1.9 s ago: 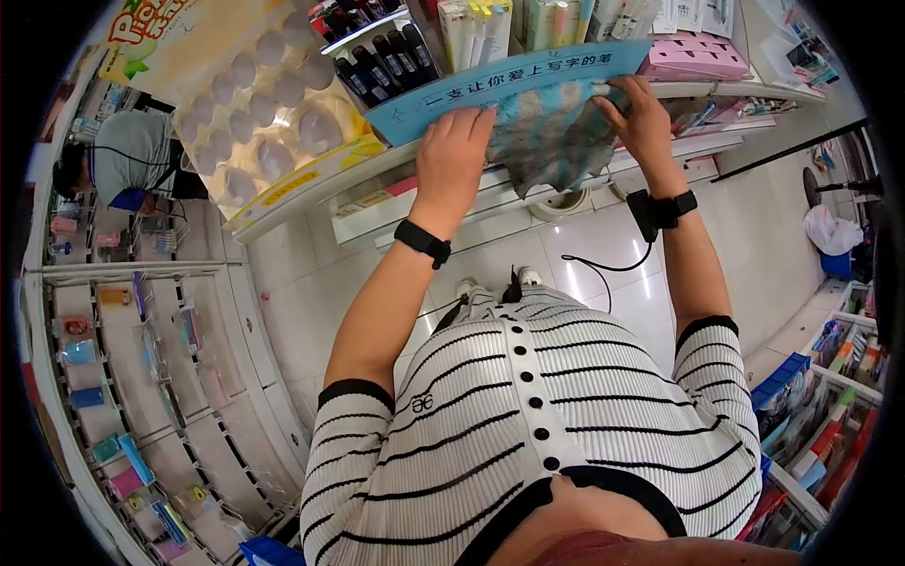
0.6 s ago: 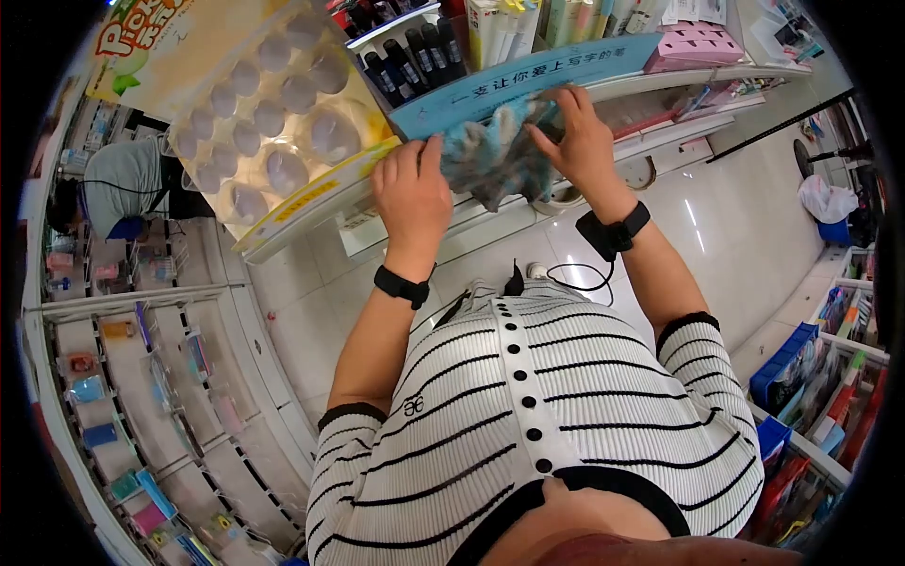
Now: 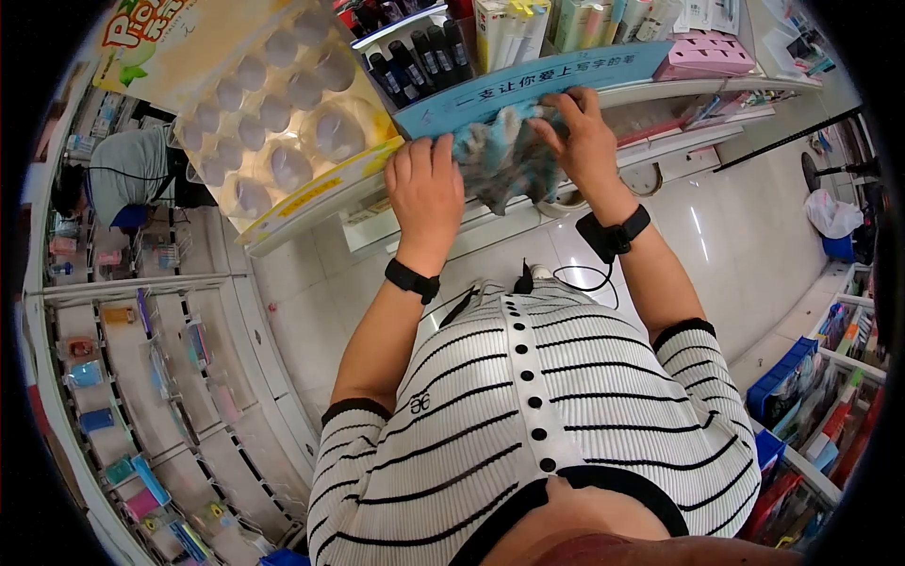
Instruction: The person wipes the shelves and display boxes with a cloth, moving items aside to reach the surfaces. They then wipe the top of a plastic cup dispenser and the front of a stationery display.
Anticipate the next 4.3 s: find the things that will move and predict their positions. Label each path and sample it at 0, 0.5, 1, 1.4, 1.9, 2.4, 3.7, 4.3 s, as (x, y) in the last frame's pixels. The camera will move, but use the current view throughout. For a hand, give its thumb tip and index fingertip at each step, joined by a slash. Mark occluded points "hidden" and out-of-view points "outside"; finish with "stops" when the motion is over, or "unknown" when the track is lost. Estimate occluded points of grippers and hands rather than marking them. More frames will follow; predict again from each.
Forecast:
blue and grey striped cloth: (508, 154) (515, 147) (495, 152) (495, 141) (496, 147) (503, 134) (531, 139) (593, 126)
left hand: (454, 166)/(448, 135) (439, 156)/(442, 139) (424, 136)/(433, 126) (433, 119)/(439, 113) (428, 125)/(430, 121) (417, 129)/(423, 121) (469, 157)/(463, 129) (535, 139)/(541, 106)
right hand: (533, 121)/(547, 103) (560, 112)/(564, 102) (541, 107)/(534, 96) (542, 106)/(541, 92) (549, 119)/(549, 102) (557, 101)/(559, 81) (577, 116)/(564, 98) (638, 103)/(627, 83)

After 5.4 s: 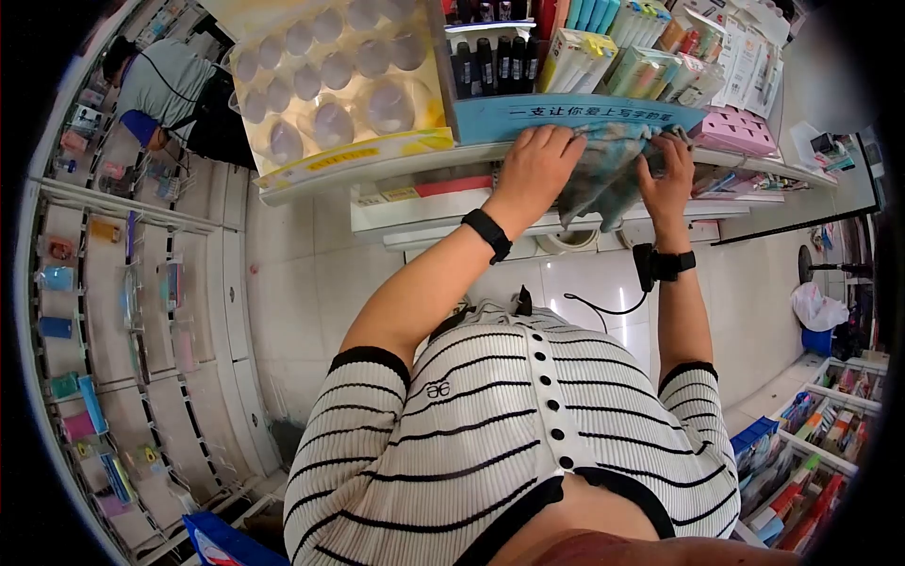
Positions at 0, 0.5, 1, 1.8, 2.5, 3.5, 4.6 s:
blue and grey striped cloth: (605, 170) (574, 168) (557, 169) stops
left hand: (567, 160)/(577, 143) (528, 164)/(547, 142) (518, 165)/(531, 144) (510, 167)/(534, 142) stops
right hand: (642, 156)/(653, 138) (611, 158)/(625, 137) (590, 161)/(602, 138) (586, 154)/(602, 138) stops

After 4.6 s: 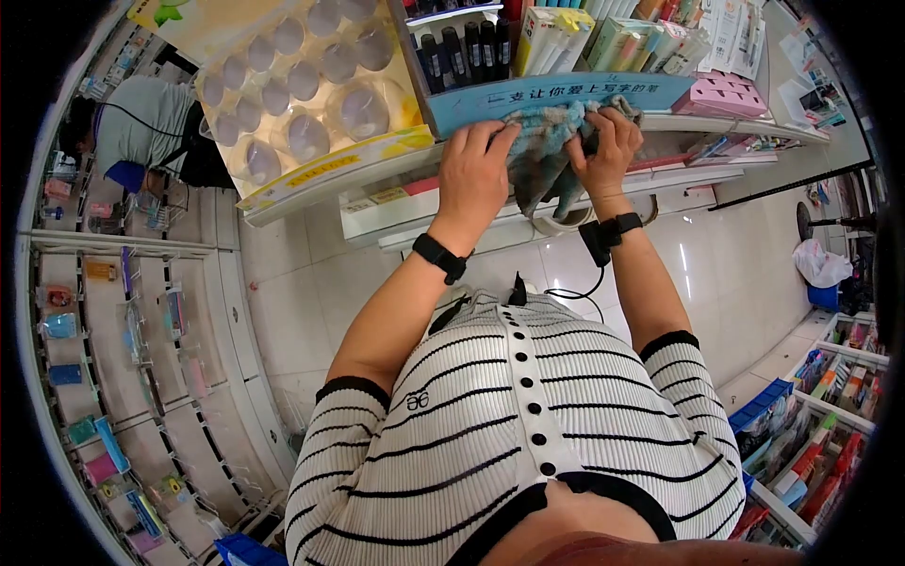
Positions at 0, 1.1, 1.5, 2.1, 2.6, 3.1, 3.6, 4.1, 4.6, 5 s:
blue and grey striped cloth: (547, 153) (569, 147) (583, 144) (598, 145) (593, 139) (521, 175) (520, 193) (537, 193) (534, 204) (538, 221)
left hand: (495, 158)/(517, 128) (517, 151)/(526, 124) (526, 146)/(540, 120) (518, 159)/(532, 126) (502, 159)/(532, 133) (435, 190)/(446, 178) (450, 199)/(471, 204) (485, 202)/(471, 172) (478, 177)/(473, 157) (465, 209)/(452, 175)
right hand: (573, 134)/(587, 115) (603, 137)/(607, 116) (621, 133)/(620, 113) (651, 130)/(649, 113) (658, 130)/(651, 119) (593, 173)/(581, 159) (573, 182)/(558, 162) (590, 180)/(582, 159) (591, 181)/(577, 176) (574, 199)/(583, 162)

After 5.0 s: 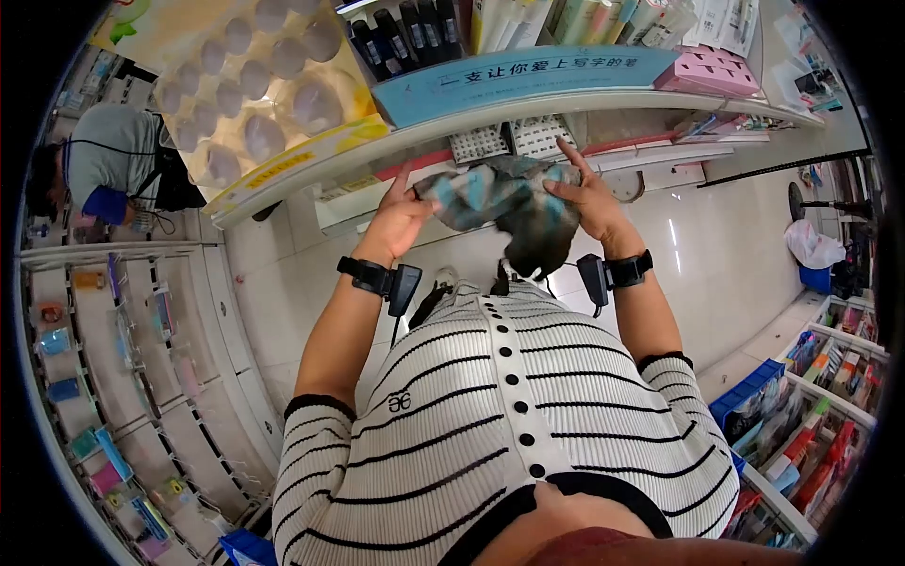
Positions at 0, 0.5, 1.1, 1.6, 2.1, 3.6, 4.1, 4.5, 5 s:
blue and grey striped cloth: (509, 207) (502, 192) (527, 164) (506, 119) (511, 133) (599, 122) (527, 130) (467, 144) (477, 136)
left hand: (430, 197)/(418, 161) (424, 189)/(420, 168) (436, 173)/(435, 144) (402, 118)/(404, 103) (438, 151)/(446, 119) (563, 121)/(572, 95) (458, 148)/(472, 109) (406, 165)/(410, 128) (401, 161)/(415, 137)
right hand: (546, 183)/(557, 142) (573, 171)/(579, 132) (609, 129)/(617, 113) (607, 81)/(628, 68) (582, 117)/(585, 88) (628, 114)/(638, 87) (577, 123)/(592, 88) (522, 134)/(530, 96) (560, 120)/(559, 102)

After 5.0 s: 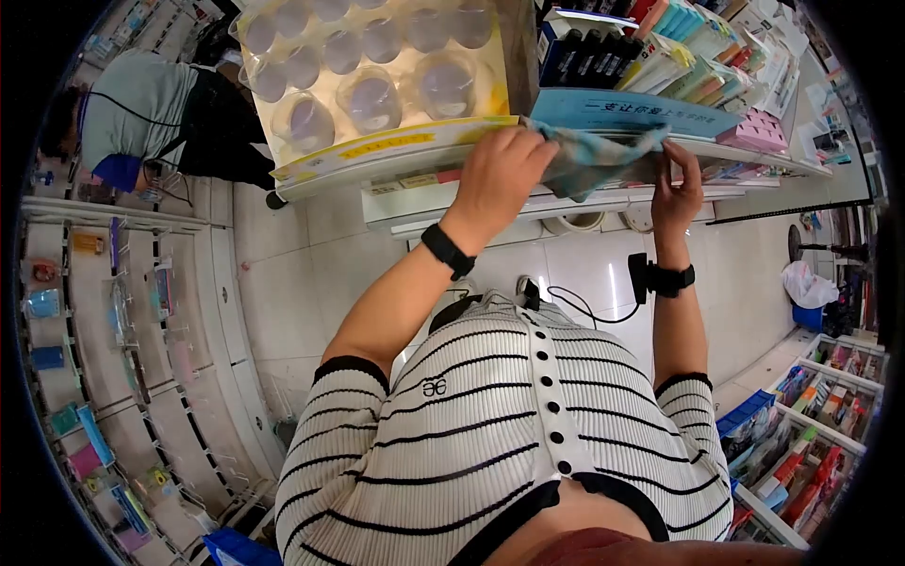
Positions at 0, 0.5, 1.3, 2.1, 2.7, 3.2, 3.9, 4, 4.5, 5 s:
blue and grey striped cloth: (597, 158) (435, 189) (399, 185) (342, 191) (410, 181) (470, 168) (468, 170) (469, 168) stops
left hand: (534, 166)/(554, 147) (347, 187)/(358, 162) (343, 182)/(339, 167) (296, 198)/(288, 182) (344, 192)/(333, 172) (396, 170)/(393, 148) (394, 170)/(393, 153) (393, 169)/(391, 153) (398, 177)/(406, 151) (410, 173)/(412, 150)
right hand: (653, 158)/(660, 143) (520, 168)/(504, 150) (466, 164)/(459, 145) (398, 181)/(382, 159) (486, 168)/(463, 146) (545, 156)/(533, 135) (547, 159)/(536, 136) (544, 159)/(533, 135) (543, 157)/(533, 135) (553, 158)/(537, 134)

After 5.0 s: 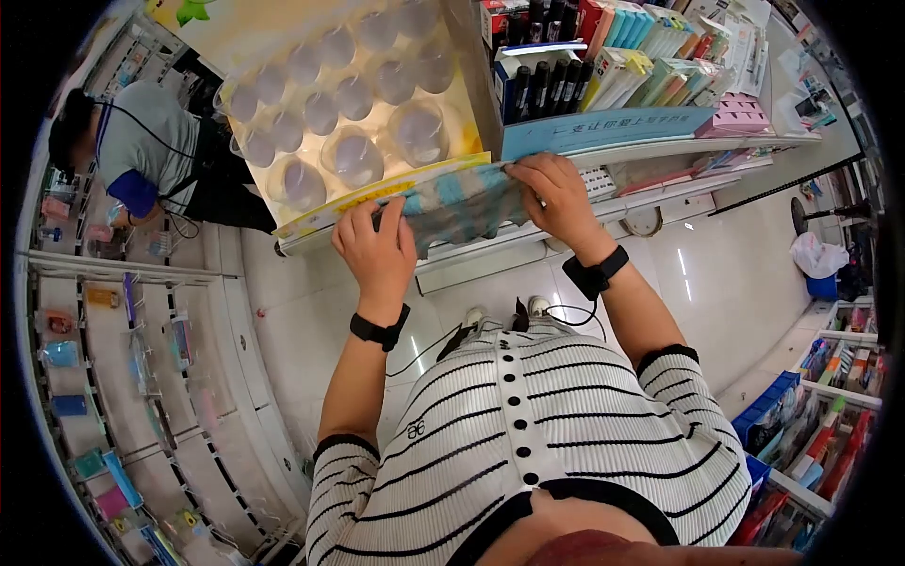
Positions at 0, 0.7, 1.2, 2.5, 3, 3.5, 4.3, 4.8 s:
blue and grey striped cloth: (455, 205) (519, 189) (631, 163) (588, 165) (580, 173) (582, 175) (574, 175) (584, 174)
left hand: (399, 221)/(398, 199) (465, 206)/(457, 179) (590, 179)/(589, 151) (515, 136)/(504, 134) (514, 157)/(509, 158) (512, 159)/(508, 159) (516, 163)/(510, 163) (520, 162)/(511, 160)
right hand: (531, 187)/(511, 168) (586, 173)/(575, 153) (671, 157)/(669, 140) (640, 124)/(651, 115) (628, 130)/(637, 128) (631, 127)/(641, 123) (609, 116)/(621, 118) (635, 124)/(648, 124)

